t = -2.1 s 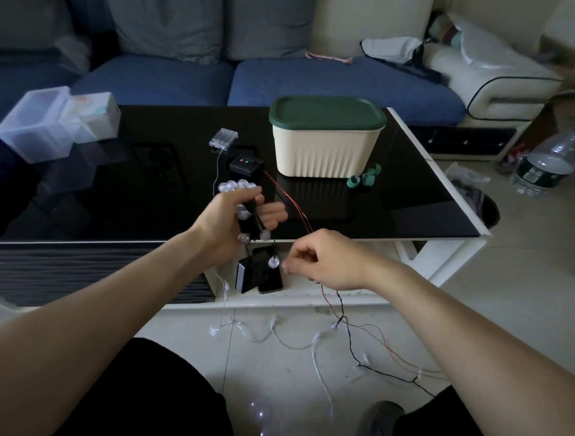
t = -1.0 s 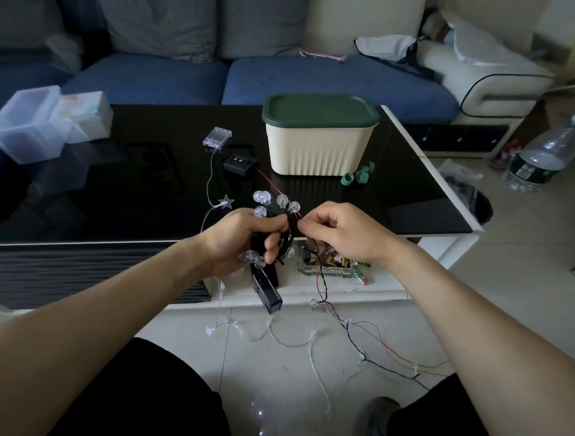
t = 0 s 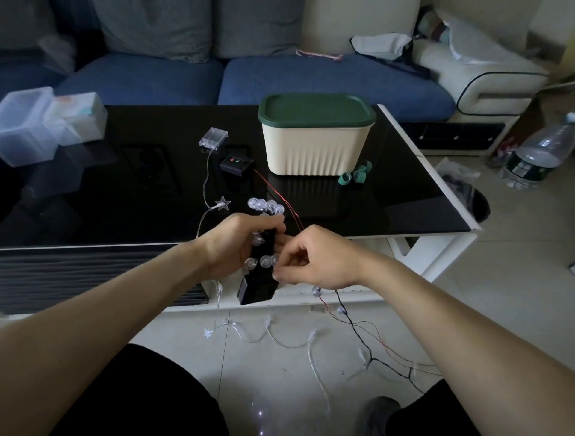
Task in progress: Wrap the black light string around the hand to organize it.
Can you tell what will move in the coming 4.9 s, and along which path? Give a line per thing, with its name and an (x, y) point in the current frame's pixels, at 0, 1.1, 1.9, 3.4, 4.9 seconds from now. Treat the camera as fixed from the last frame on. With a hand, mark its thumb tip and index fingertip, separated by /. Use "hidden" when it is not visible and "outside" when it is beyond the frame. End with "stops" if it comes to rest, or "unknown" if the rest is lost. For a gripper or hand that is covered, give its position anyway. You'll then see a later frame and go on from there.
black light string with clear globe bulbs: (263, 241) (270, 251) (274, 256) (224, 213) (273, 258)
left hand: (287, 223)/(289, 236) (290, 265)/(296, 267) (296, 251)/(299, 267) (233, 187)/(235, 195) (296, 253)/(288, 269)
right hand: (274, 274)/(277, 278) (280, 241)/(293, 242) (304, 254)/(300, 243) (312, 228)/(314, 244) (299, 253)/(299, 242)

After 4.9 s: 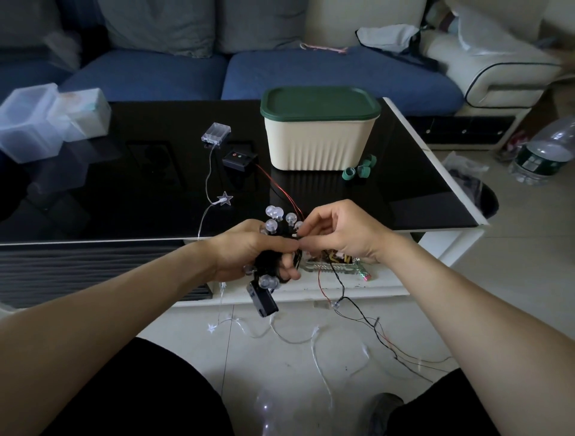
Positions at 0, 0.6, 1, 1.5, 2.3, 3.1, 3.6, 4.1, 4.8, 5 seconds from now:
black light string with clear globe bulbs: (274, 253) (271, 253) (271, 248) (276, 252) (251, 234) (273, 253) (278, 252) (275, 256) (280, 265) (282, 257)
left hand: (298, 249)/(289, 264) (298, 249)/(290, 262) (296, 238)/(290, 255) (297, 242)/(290, 259) (266, 217)/(268, 223) (285, 229)/(300, 244) (294, 231)/(310, 249) (300, 250)/(294, 263) (311, 255)/(298, 271) (306, 241)/(296, 260)
right hand: (301, 248)/(301, 237) (294, 247)/(291, 241) (295, 258)/(296, 234) (296, 261)/(307, 250) (310, 243)/(328, 253) (285, 258)/(285, 266) (281, 263)/(299, 250) (299, 270)/(306, 256) (305, 255)/(304, 254) (306, 240)/(312, 244)

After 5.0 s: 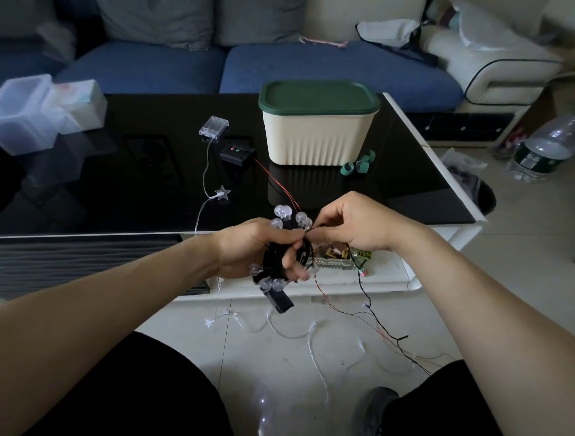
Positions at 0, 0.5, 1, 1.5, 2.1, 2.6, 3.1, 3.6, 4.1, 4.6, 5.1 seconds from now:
black light string with clear globe bulbs: (279, 252) (255, 222) (253, 232) (270, 248) (272, 251) (262, 239) (247, 215) (242, 217) (262, 234) (279, 246) (277, 238)
left hand: (304, 236)/(294, 255) (270, 196)/(269, 209) (274, 214)/(282, 217) (299, 241)/(292, 256) (296, 225)/(286, 254) (286, 224)/(283, 239) (260, 188)/(262, 197) (252, 185)/(255, 198) (286, 213)/(290, 225) (301, 211)/(319, 238) (298, 228)/(299, 243)
right hand: (304, 235)/(310, 239) (336, 204)/(352, 236) (279, 270)/(288, 271) (279, 260)/(289, 262) (274, 242)/(297, 225) (316, 226)/(324, 232) (315, 221)/(329, 251) (275, 246)/(300, 255) (272, 242)/(289, 242) (291, 241)/(299, 219) (289, 208)/(296, 235)

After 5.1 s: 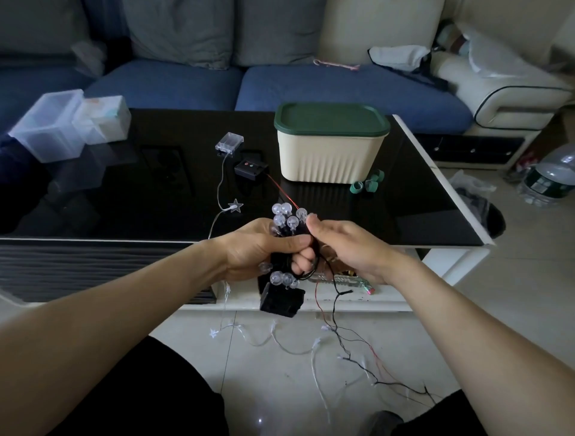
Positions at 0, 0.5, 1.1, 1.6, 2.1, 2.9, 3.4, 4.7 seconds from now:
black light string with clear globe bulbs: (287, 252) (282, 253) (270, 244) (266, 222) (246, 229) (288, 248) (296, 252) (281, 243)
left hand: (308, 243)/(309, 258) (307, 239)/(295, 261) (297, 245)/(287, 257) (276, 196)/(273, 204) (253, 204)/(250, 212) (304, 235)/(312, 244) (318, 235)/(311, 249) (297, 228)/(293, 233)
right hand: (301, 224)/(306, 249) (299, 258)/(305, 252) (297, 240)/(296, 237) (292, 198)/(296, 221) (309, 233)/(309, 235) (308, 246)/(301, 240) (313, 243)/(323, 259) (334, 239)/(342, 249)

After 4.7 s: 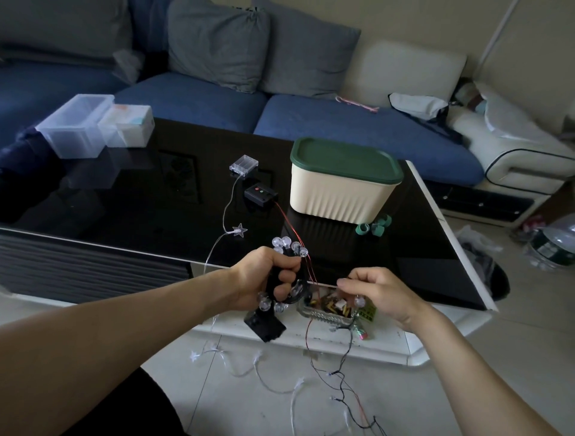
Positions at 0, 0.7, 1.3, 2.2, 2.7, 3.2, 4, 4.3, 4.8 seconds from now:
black light string with clear globe bulbs: (279, 279) (284, 277) (295, 294) (292, 297) (295, 294) (286, 313) (263, 255) (289, 276) (299, 306)
left hand: (297, 265)/(293, 271) (308, 263)/(309, 268) (316, 285)/(314, 297) (318, 295)/(314, 303) (310, 305)/(323, 306) (307, 309)/(307, 322) (275, 226)/(272, 237) (312, 260)/(316, 271) (338, 286)/(331, 314)
right hand: (333, 284)/(341, 295) (299, 309)/(303, 308) (302, 311)/(315, 301) (316, 299)/(316, 295) (316, 291)/(315, 282) (309, 321)/(330, 307) (337, 280)/(339, 304) (304, 303)/(308, 321) (305, 307)/(323, 302)

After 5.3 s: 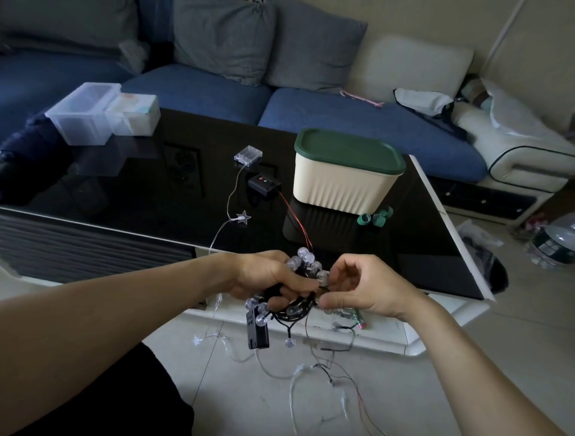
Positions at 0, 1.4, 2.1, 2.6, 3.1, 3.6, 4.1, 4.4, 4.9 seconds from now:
black light string with clear globe bulbs: (287, 292) (289, 270) (280, 285) (284, 286) (289, 278) stops
left hand: (324, 287)/(292, 293) (312, 262)/(314, 273) (301, 274)/(291, 290) (311, 278)/(303, 298) (308, 276)/(313, 288) (307, 272)/(303, 288) (308, 269)/(301, 283) (309, 264)/(302, 280) (310, 271)/(304, 279)
right hand: (318, 304)/(328, 283) (302, 289)/(305, 300) (294, 292)/(310, 290) (304, 282)/(310, 282) (312, 265)/(316, 269) (309, 282)/(315, 272) (321, 268)/(315, 269) (319, 281)/(316, 258) (310, 265)/(317, 274)

